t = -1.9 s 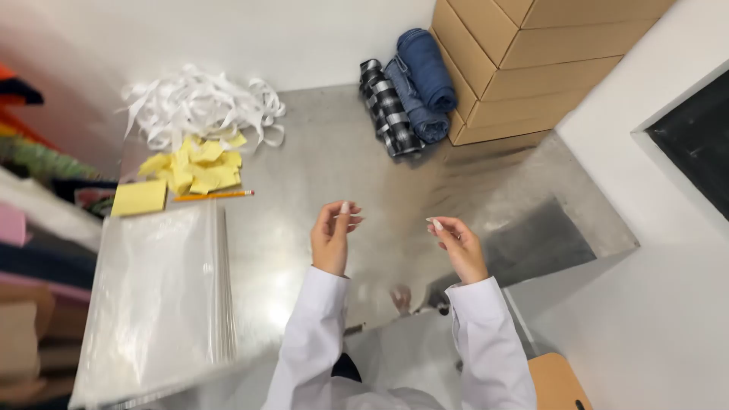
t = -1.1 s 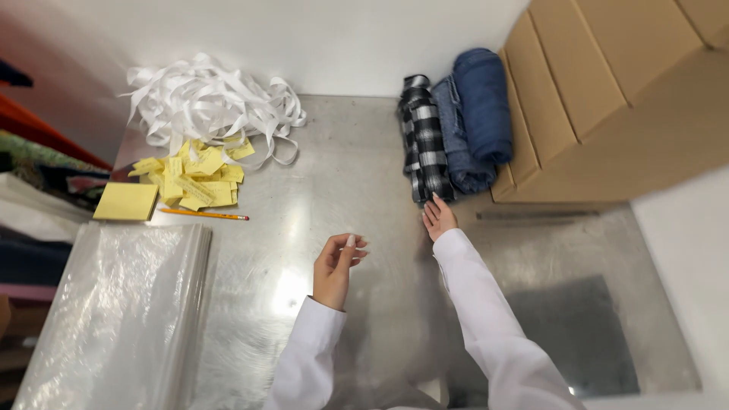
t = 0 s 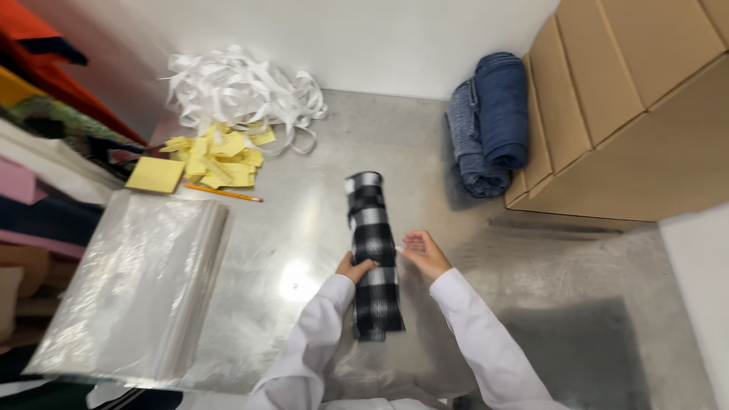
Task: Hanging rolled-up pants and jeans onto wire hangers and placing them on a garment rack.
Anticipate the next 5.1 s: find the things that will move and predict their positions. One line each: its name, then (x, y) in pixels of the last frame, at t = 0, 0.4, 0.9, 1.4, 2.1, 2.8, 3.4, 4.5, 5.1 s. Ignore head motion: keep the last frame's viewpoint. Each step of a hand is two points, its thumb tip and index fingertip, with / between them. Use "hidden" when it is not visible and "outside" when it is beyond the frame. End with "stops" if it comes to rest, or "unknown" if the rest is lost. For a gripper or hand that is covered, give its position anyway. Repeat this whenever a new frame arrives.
black-and-white plaid pants: (372, 253) (342, 290) (379, 284) (369, 321) (369, 355) (366, 389) outside outside outside
left hand: (383, 264)/(364, 255) (357, 298)/(348, 281) (347, 295)/(344, 291) (340, 313)/(316, 315) (334, 346)/(306, 355) (302, 390)/(278, 375) outside outside outside
right hand: (399, 251)/(408, 233) (346, 281)/(367, 274) (393, 308)/(401, 280) (366, 343)/(379, 301) (356, 363)/(365, 344) (387, 400)/(376, 373) outside outside outside

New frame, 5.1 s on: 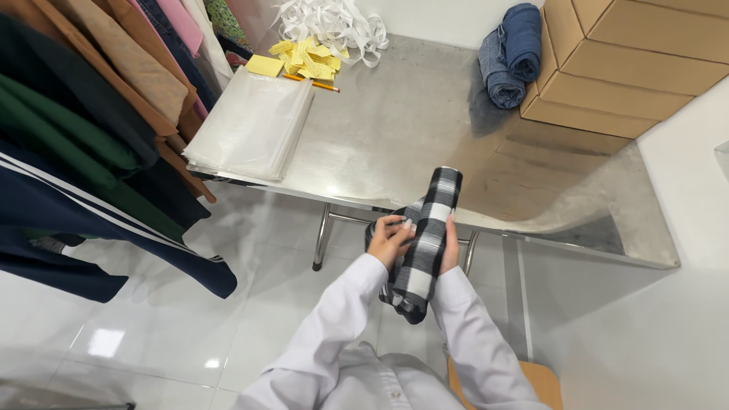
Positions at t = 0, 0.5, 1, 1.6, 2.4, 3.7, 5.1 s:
black-and-white plaid pants: (425, 245) (420, 236) (471, 234) (453, 233) (439, 272) (227, 273) outside
left hand: (412, 223)/(400, 216) (453, 239)/(433, 215) (469, 278)/(475, 230) (481, 247)/(459, 226) (449, 198)/(443, 209) (121, 260)/(33, 283) outside
right hand: (445, 216)/(426, 216) (437, 225)/(434, 208) (471, 214)/(462, 220) (476, 221)/(453, 215) (474, 255)/(454, 207) (281, 201)/(290, 191) outside

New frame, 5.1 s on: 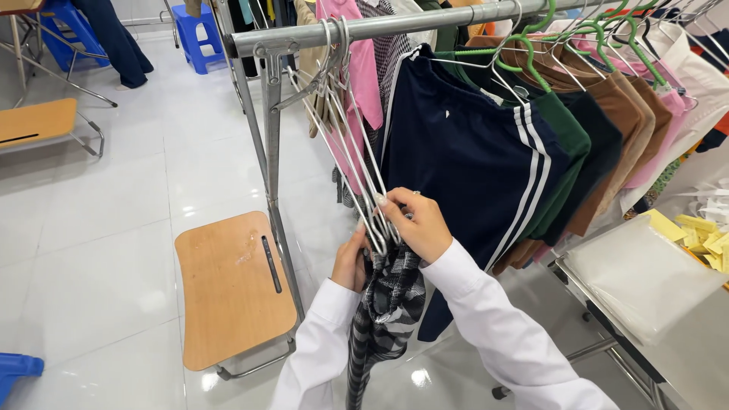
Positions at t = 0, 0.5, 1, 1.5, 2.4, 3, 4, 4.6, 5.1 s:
black-and-white plaid pants: (387, 302) (403, 288) (486, 338) (559, 408) outside outside outside outside outside
wire hanger: (359, 148) (430, 112) (657, 260) outside outside outside outside outside outside
left hand: (360, 224)/(375, 250) (366, 232)/(369, 239) (478, 280)/(460, 257) (607, 380)/(590, 372) outside outside outside outside outside
right hand: (376, 199)/(376, 210) (445, 202)/(439, 208) (600, 317)/(604, 330) outside outside outside outside outside outside

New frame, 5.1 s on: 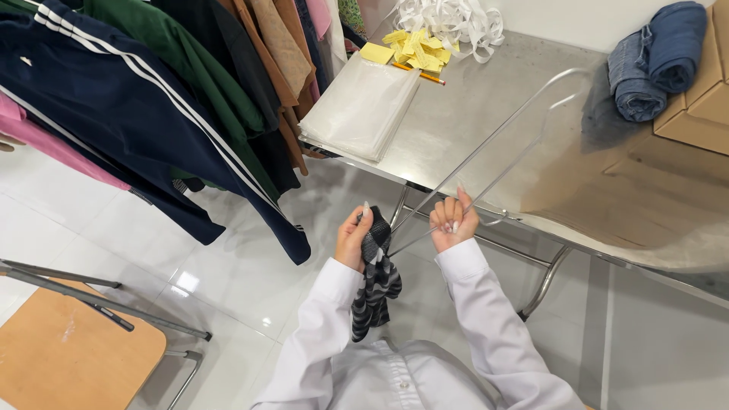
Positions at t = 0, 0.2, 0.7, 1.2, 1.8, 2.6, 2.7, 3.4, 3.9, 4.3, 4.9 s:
black-and-white plaid pants: (375, 279) (372, 277) (399, 259) (422, 261) (357, 244) (64, 125) (58, 124) (96, 162) stops
wire hanger: (478, 182) (415, 215) (445, 207) (432, 231) (352, 200) (28, 33) (8, 23) (7, 40) stops
left hand: (367, 211)/(375, 216) (356, 207)/(365, 207) (313, 210)/(317, 208) (368, 217)/(371, 209) (338, 220)/(328, 204) (38, 109)/(14, 96) (36, 106)/(31, 94) (136, 107)/(147, 107) (374, 117)/(382, 116) (504, 133)/(512, 133) (529, 90)/(535, 92)
right hand: (462, 189)/(459, 226) (419, 210)/(423, 242) (463, 197)/(479, 226) (415, 217)/(440, 238) (347, 197)/(344, 192) (99, 69)/(97, 60) (74, 57)/(72, 48) (166, 83)/(159, 70) (500, 118)/(497, 115) (603, 179)/(602, 178) (661, 85)/(643, 107)

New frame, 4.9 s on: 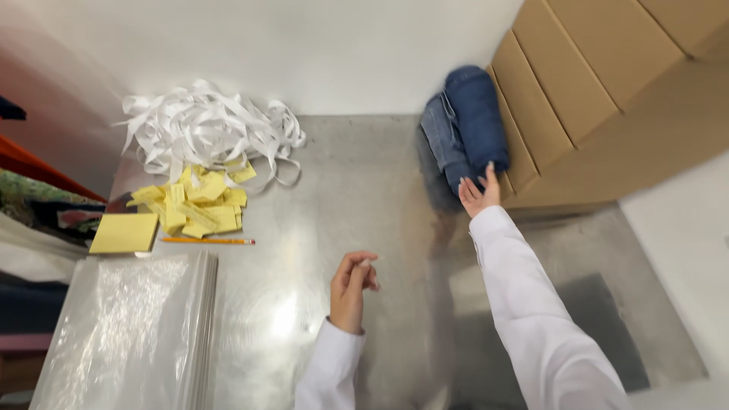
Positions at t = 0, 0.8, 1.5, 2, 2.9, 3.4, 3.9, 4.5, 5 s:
dark blue jeans: (477, 120) (442, 187) outside outside outside outside outside outside outside
left hand: (366, 262)/(374, 258) (394, 243)/(393, 236) outside/(362, 374) outside outside outside outside outside outside
right hand: (490, 162)/(479, 177) (475, 226)/(482, 216) (449, 383)/(423, 358) outside outside outside outside outside outside

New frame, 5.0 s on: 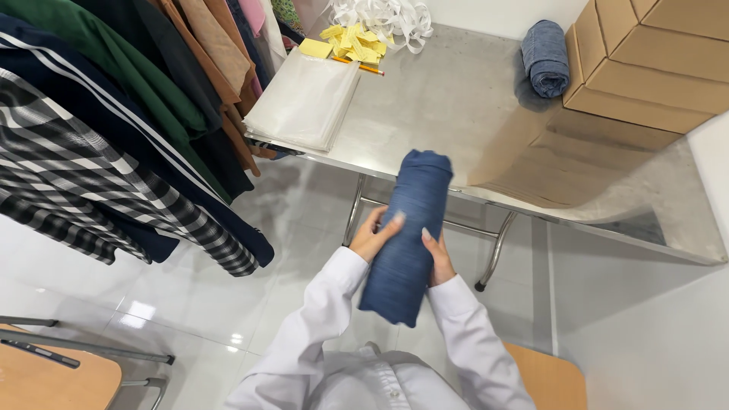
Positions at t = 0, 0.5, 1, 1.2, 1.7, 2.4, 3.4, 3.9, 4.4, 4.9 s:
dark blue jeans: (408, 237) (414, 243) (418, 246) (417, 249) (413, 247) (423, 239) (365, 254) (284, 241) (127, 309) outside
left hand: (401, 220)/(394, 208) (442, 232)/(422, 212) (407, 242)/(398, 233) (425, 244)/(414, 234) (405, 222)/(402, 218) (421, 226)/(405, 221) (371, 233)/(355, 225) (163, 230)/(160, 228) outside outside
right hand: (427, 231)/(424, 211) (447, 233)/(422, 222) (467, 238)/(434, 222) (470, 236)/(436, 220) (440, 222)/(424, 211) (448, 235)/(426, 222) (367, 269)/(385, 247) (374, 176)/(380, 166) (236, 206)/(228, 193) (136, 244)/(109, 219)

